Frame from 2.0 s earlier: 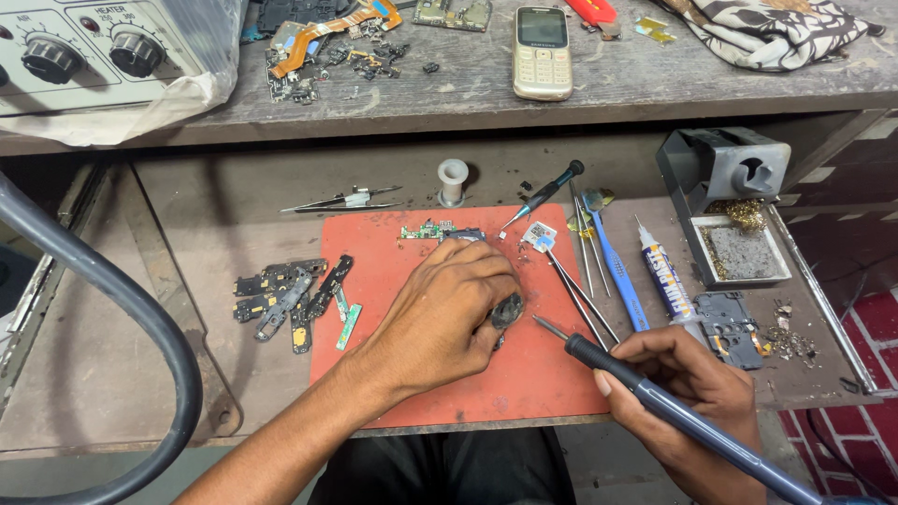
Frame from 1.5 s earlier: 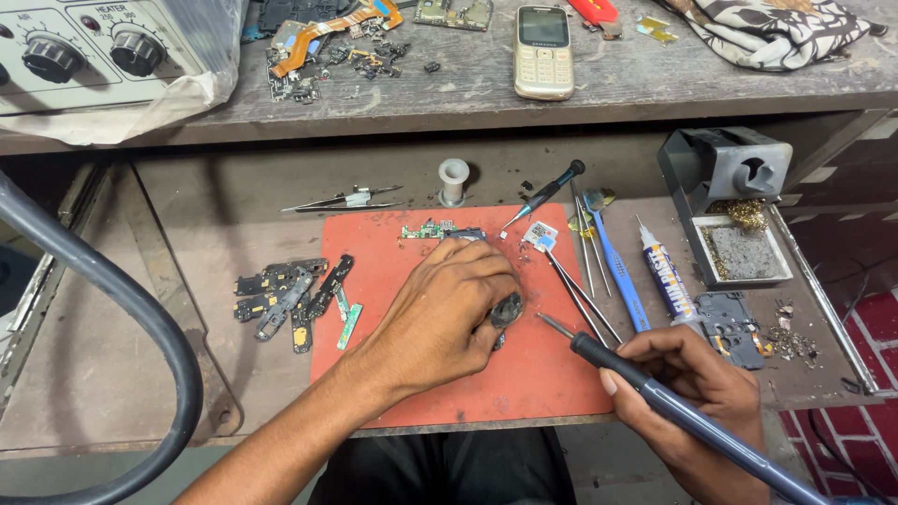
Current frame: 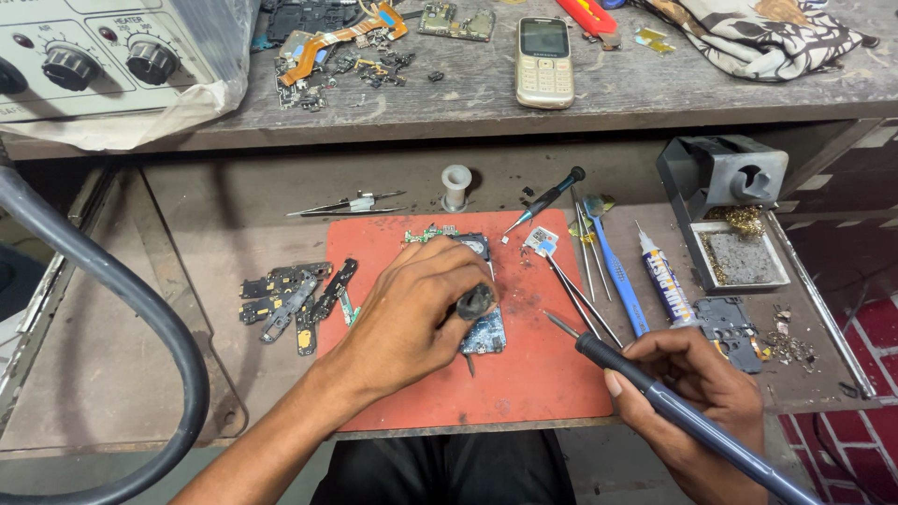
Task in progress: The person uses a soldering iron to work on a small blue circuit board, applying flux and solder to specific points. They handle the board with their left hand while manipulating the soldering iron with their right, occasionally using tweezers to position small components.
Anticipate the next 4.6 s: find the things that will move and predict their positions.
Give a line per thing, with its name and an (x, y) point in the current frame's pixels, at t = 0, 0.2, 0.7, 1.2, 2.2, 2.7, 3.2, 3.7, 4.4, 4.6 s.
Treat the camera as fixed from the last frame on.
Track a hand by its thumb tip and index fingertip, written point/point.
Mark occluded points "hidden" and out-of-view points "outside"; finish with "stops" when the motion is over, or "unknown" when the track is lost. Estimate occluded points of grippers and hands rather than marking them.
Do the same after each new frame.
blue-grey soldering iron: (676, 410) (677, 405) (700, 360) (665, 354) (646, 346) (644, 349) (642, 350) (639, 350) stops
small dark solder wire spool: (474, 302) (458, 303) (449, 312) hidden hidden hidden hidden hidden hidden hidden
left hand: (466, 312)/(481, 293) (454, 314)/(470, 293) (444, 326)/(459, 297) (437, 342)/(447, 317) (432, 340)/(440, 317) (433, 336)/(442, 315) stops
right hand: (615, 379)/(629, 355) (616, 371)/(631, 346) (616, 335)/(637, 315) (576, 325)/(592, 309) (567, 327)/(574, 311) (557, 330)/(568, 315) (557, 334)/(567, 319) (553, 336)/(563, 319) stops

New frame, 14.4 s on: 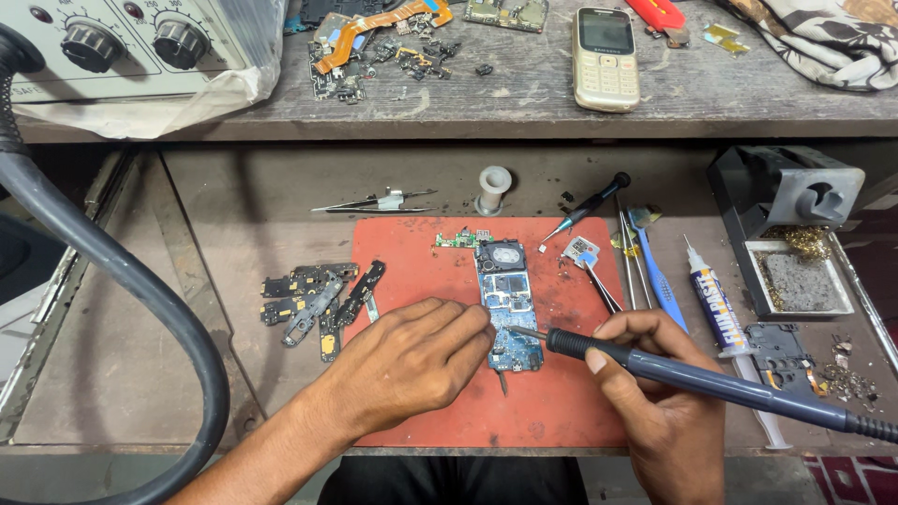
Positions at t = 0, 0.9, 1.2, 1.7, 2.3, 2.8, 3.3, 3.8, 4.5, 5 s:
right hand: (592, 354)/(602, 339) (592, 355)/(603, 339) (592, 355)/(600, 340) (591, 354)/(599, 340) (594, 354)/(600, 340) (594, 355)/(599, 341) (596, 355)/(602, 341) (599, 355)/(604, 342) (608, 347)/(598, 311) (603, 357)/(594, 326)

